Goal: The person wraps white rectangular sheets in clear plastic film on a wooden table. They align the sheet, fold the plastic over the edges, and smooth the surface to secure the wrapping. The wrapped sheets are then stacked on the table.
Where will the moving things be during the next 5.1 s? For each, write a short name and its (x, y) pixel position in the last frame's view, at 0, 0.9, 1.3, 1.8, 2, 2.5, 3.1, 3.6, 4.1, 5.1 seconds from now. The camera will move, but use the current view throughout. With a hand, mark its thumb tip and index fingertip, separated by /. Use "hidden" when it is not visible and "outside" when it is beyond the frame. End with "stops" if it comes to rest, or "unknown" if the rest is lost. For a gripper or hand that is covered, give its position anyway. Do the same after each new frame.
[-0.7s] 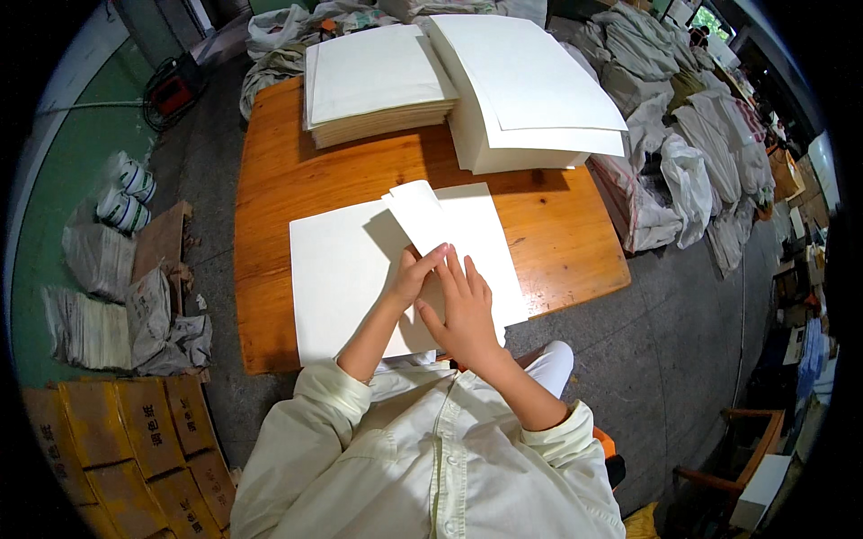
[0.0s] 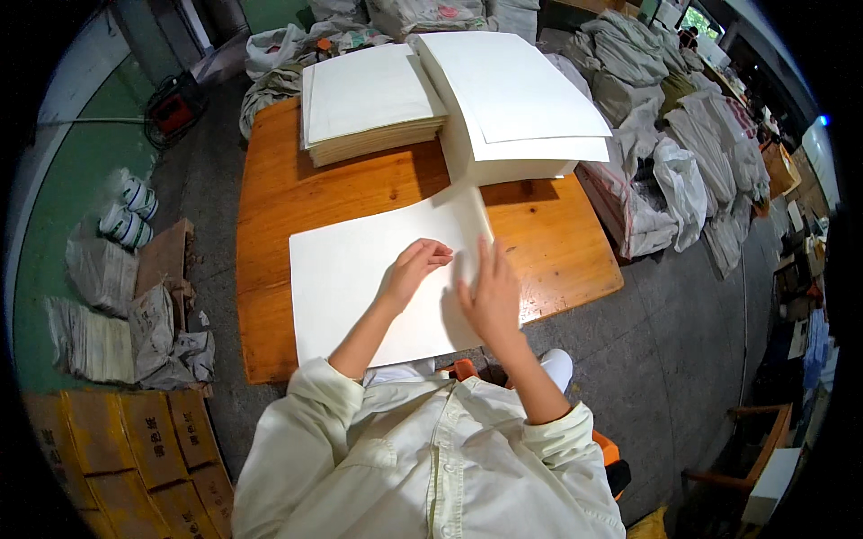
left hand: (430, 246)/(442, 248) (334, 109)/(308, 118) (328, 110)/(308, 115) (334, 107)/(313, 111) (335, 108)/(315, 111) (421, 132)/(425, 112) (425, 130)/(427, 113) (425, 126)/(424, 114) (477, 236)/(489, 219) unknown

